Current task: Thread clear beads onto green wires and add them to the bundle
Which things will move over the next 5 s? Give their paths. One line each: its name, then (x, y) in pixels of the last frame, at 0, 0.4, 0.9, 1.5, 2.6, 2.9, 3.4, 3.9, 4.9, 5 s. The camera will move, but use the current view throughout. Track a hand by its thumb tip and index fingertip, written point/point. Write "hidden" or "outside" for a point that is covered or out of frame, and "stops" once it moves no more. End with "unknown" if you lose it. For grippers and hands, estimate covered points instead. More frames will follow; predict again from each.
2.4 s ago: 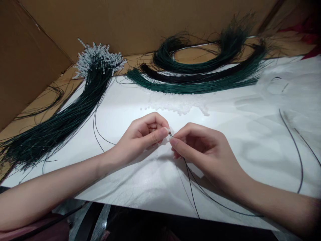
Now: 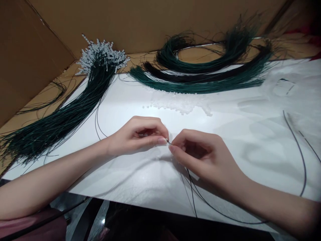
left hand: (167, 142)/(166, 144) (167, 142)/(168, 144) (167, 142)/(167, 144) (167, 143)/(169, 145) (166, 143)/(169, 145) (165, 142)/(170, 144) (166, 141)/(170, 144) (166, 142)/(170, 143) (165, 140)/(159, 143) (166, 140)/(160, 144)
right hand: (173, 149)/(178, 159) (173, 150)/(178, 161) (172, 150)/(177, 160) (173, 151)/(178, 161) (175, 152)/(179, 161) (175, 153)/(178, 162) (175, 152)/(179, 161) (174, 151)/(177, 160) (169, 147)/(172, 154) (168, 147)/(170, 149)

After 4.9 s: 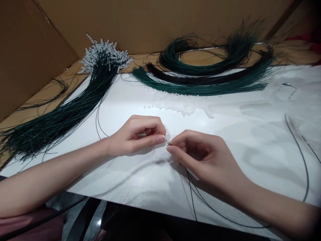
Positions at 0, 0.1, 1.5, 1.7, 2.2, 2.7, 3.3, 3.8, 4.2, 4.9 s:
dark green wire strands: (211, 209) (211, 209) (215, 210) (217, 213) (218, 213) (214, 212) (212, 212) stops
small clear bead: hidden hidden (151, 105) (152, 106) (163, 130) (164, 137) (164, 138) stops
left hand: (167, 140)/(160, 143) (168, 141)/(162, 144) (149, 103)/(149, 105) (150, 105)/(149, 105) (162, 127)/(163, 127) (166, 139)/(163, 129) (166, 142)/(164, 131) stops

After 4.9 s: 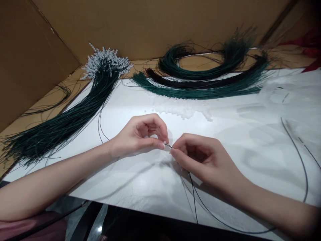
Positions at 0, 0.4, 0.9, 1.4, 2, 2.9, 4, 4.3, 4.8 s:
dark green wire strands: (211, 214) (210, 214) (209, 215) (207, 214) (208, 212) (208, 209) (207, 207) (208, 206) (209, 208)
small clear bead: (165, 143) (165, 145) (166, 149) (168, 150) (167, 149) (169, 148) stops
left hand: (167, 148)/(165, 137) (168, 149)/(164, 141) (168, 147)/(169, 152) (168, 150)/(173, 155) (168, 153)/(174, 145) (167, 151)/(177, 147) (166, 153)/(182, 148) (166, 153)/(179, 141) (165, 148)/(174, 135)
right hand: (172, 152)/(176, 161) (171, 153)/(176, 161) (173, 158)/(178, 166) (173, 160)/(181, 167) (174, 159)/(177, 166) (171, 153)/(176, 159) (166, 157)/(183, 164) (165, 158)/(177, 156) (166, 155)/(172, 152)

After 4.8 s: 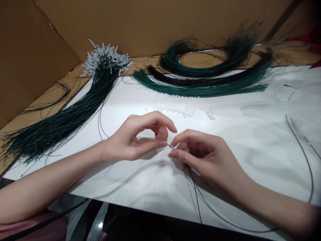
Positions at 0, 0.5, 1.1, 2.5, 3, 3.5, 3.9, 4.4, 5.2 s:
dark green wire strands: (212, 208) (210, 210) (213, 214) (217, 216) stops
left hand: (166, 146)/(175, 133) (169, 147)/(177, 137) (169, 148)/(175, 137) (171, 144)/(170, 131) (171, 145)/(170, 131) (170, 145)/(169, 132) (171, 144)/(170, 131) (171, 144)/(169, 133) (172, 146)/(169, 136)
right hand: (167, 154)/(173, 150) (168, 152)/(171, 149) (169, 152)/(175, 154) (172, 148)/(176, 151) (172, 150)/(176, 153) (172, 148)/(175, 154) (173, 150)/(176, 156) stops

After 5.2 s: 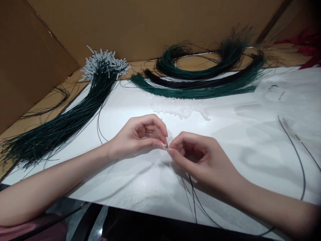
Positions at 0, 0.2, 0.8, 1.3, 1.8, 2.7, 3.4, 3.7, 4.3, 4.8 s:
dark green wire strands: (209, 216) (208, 216) (208, 215) (208, 215) (207, 215) (206, 214) (207, 208) (205, 207) (206, 212) (210, 213)
left hand: (168, 147)/(165, 137) (167, 146)/(166, 135) (168, 148)/(165, 135) (167, 148)/(166, 136) (167, 150)/(166, 137) (167, 151)/(169, 141) (163, 150)/(172, 143) (164, 152)/(173, 138) (166, 149)/(170, 138) (163, 121)/(165, 118)
right hand: (169, 153)/(173, 158) (169, 153)/(173, 158) (169, 152)/(172, 158) (169, 153)/(173, 158) (170, 155)/(172, 160) (169, 154)/(171, 159) (164, 153)/(172, 151) (162, 155)/(173, 151) (169, 154)/(172, 159) (170, 154)/(167, 153)

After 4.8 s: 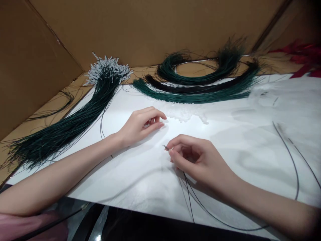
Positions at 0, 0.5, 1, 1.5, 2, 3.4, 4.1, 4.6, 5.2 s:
dark green wire strands: (208, 212) (209, 215) (210, 210) (210, 211) (209, 211) (208, 205) (208, 206) stops
small clear bead: hidden (166, 126) (168, 140) (169, 139) (170, 140) (169, 141) hidden hidden hidden
left hand: (164, 125)/(166, 121) (166, 126)/(164, 127) (170, 135)/(169, 140) (171, 137)/(172, 143) (172, 138)/(172, 143) (168, 137)/(169, 144) (166, 137)/(164, 142) (168, 142)/(165, 147) (165, 132)/(166, 145)
right hand: (171, 156)/(168, 155) (169, 152)/(172, 156) (170, 150)/(175, 151) (171, 148)/(176, 151) (172, 146)/(177, 153) (170, 145)/(173, 145) (169, 146)/(172, 150) stops

